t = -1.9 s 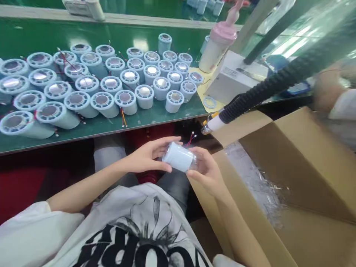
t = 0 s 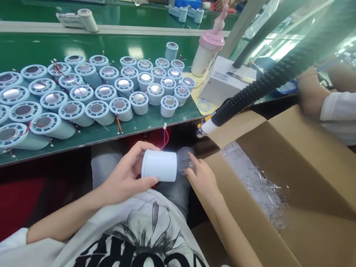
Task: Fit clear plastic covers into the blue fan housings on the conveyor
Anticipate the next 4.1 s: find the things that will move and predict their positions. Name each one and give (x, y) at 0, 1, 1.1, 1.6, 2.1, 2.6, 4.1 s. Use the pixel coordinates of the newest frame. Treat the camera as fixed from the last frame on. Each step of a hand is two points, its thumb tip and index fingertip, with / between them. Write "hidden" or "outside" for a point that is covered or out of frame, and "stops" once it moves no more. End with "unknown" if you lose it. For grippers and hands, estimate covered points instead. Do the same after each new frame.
blue fan housing: (159, 165) (162, 161) (164, 162) (168, 159) (169, 165) (170, 169) (170, 168)
clear plastic cover: (186, 162) (177, 164) (174, 162) (175, 160) (175, 166) (177, 170) (175, 169)
left hand: (164, 175)/(161, 152) (171, 170)/(171, 152) (171, 178)/(173, 148) (168, 172)/(173, 148) (165, 184)/(175, 150) (165, 187)/(177, 154) (166, 180)/(175, 151)
right hand: (190, 168)/(187, 154) (172, 172)/(174, 168) (172, 165)/(176, 168) (175, 174)/(172, 160) (178, 177)/(177, 158) (181, 168)/(179, 159) (178, 181)/(175, 168)

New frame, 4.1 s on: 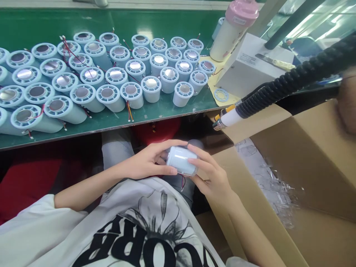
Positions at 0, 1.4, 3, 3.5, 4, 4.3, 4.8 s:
blue fan housing: (182, 160) (181, 161) (136, 20) stops
blue fan housing: (132, 94) (132, 94) (99, 103) (162, 165) (168, 153) (175, 151) (175, 155)
clear plastic cover: hidden hidden hidden (187, 148) (180, 154) (184, 153) (183, 157)
left hand: (178, 173)/(188, 142) (175, 185)/(182, 148) (94, 73)/(114, 101) (175, 151)/(174, 159) (172, 169)/(178, 144) (175, 166)/(184, 139) (172, 172)/(183, 138)

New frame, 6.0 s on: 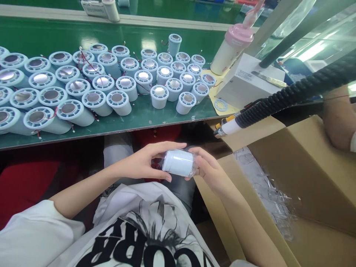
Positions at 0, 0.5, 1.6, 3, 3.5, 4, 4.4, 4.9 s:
blue fan housing: (179, 163) (208, 142) (195, 166) hidden (152, 28) stops
blue fan housing: (118, 102) (118, 102) (118, 102) (118, 102) (118, 102) (149, 136) (169, 161) (180, 158)
clear plastic cover: (187, 165) (205, 149) (200, 170) hidden hidden hidden hidden hidden
clear plastic cover: hidden hidden hidden hidden hidden (228, 165) (187, 152) (190, 160)
left hand: (172, 181)/(186, 144) (209, 143)/(212, 129) (182, 182)/(199, 156) unknown
right hand: (194, 154)/(188, 155) (216, 144)/(205, 143) (202, 150)/(190, 174) (241, 148)/(241, 148) unknown

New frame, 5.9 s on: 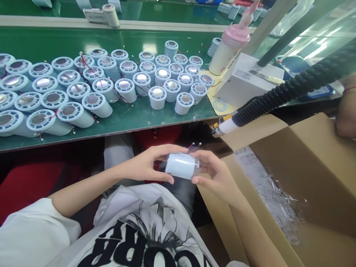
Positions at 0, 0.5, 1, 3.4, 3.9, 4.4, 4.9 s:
blue fan housing: (181, 165) (181, 166) (181, 168) (156, 33) stops
blue fan housing: (157, 97) (157, 97) (157, 97) (157, 93) (157, 147) (170, 157) (178, 159)
clear plastic cover: hidden hidden hidden (268, 158) (185, 157) (185, 160) (186, 161)
left hand: (174, 183)/(188, 150) (173, 183)/(188, 152) (171, 184)/(189, 152) (166, 101)/(153, 95) (160, 129)/(167, 143) (176, 165)/(179, 149) (177, 174)/(184, 149)
right hand: (190, 179)/(191, 157) (194, 164)/(191, 158) (197, 153)/(182, 165) (277, 156)/(270, 157) (184, 167)/(177, 148) (180, 168)/(183, 169) (192, 154)/(191, 162)

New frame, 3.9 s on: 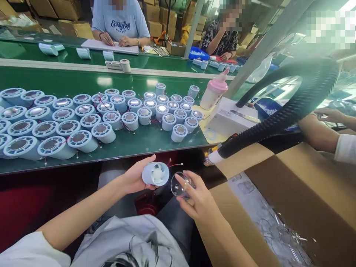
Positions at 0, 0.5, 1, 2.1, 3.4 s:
blue fan housing: (156, 174) (167, 185) (174, 187) (174, 194) (175, 196)
clear plastic cover: (181, 185) (182, 189) (182, 190) (183, 196) (185, 199)
left hand: (159, 157)/(165, 170) (172, 194)/(176, 177) (173, 204)/(181, 177) (168, 214)/(183, 179) (168, 212)/(182, 186)
right hand: (181, 196)/(174, 176) (176, 198)/(179, 199) (187, 183)/(187, 191) (185, 204)/(184, 184) (193, 184)/(177, 202)

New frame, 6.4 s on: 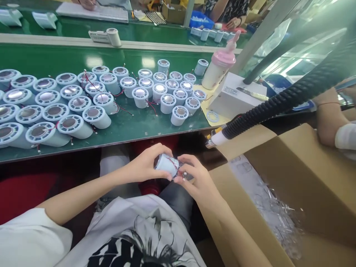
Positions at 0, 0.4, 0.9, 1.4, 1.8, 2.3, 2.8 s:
blue fan housing: (167, 165) (173, 170) (174, 173) (175, 180) (174, 182) (174, 181) (175, 177)
clear plastic cover: (182, 173) (182, 171) (184, 175) (184, 179) (184, 180) (185, 182) (185, 176)
left hand: (173, 177)/(173, 158) (171, 186)/(181, 158) (172, 186)/(183, 159) (170, 196)/(183, 162) (167, 196)/(183, 165) (167, 197)/(184, 166) (172, 191)/(181, 161)
right hand: (176, 175)/(179, 178) (188, 163)/(188, 176) (184, 188)/(184, 169) (187, 185)/(185, 168) (189, 174)/(184, 171) (189, 164)/(179, 178) (194, 173)/(179, 169)

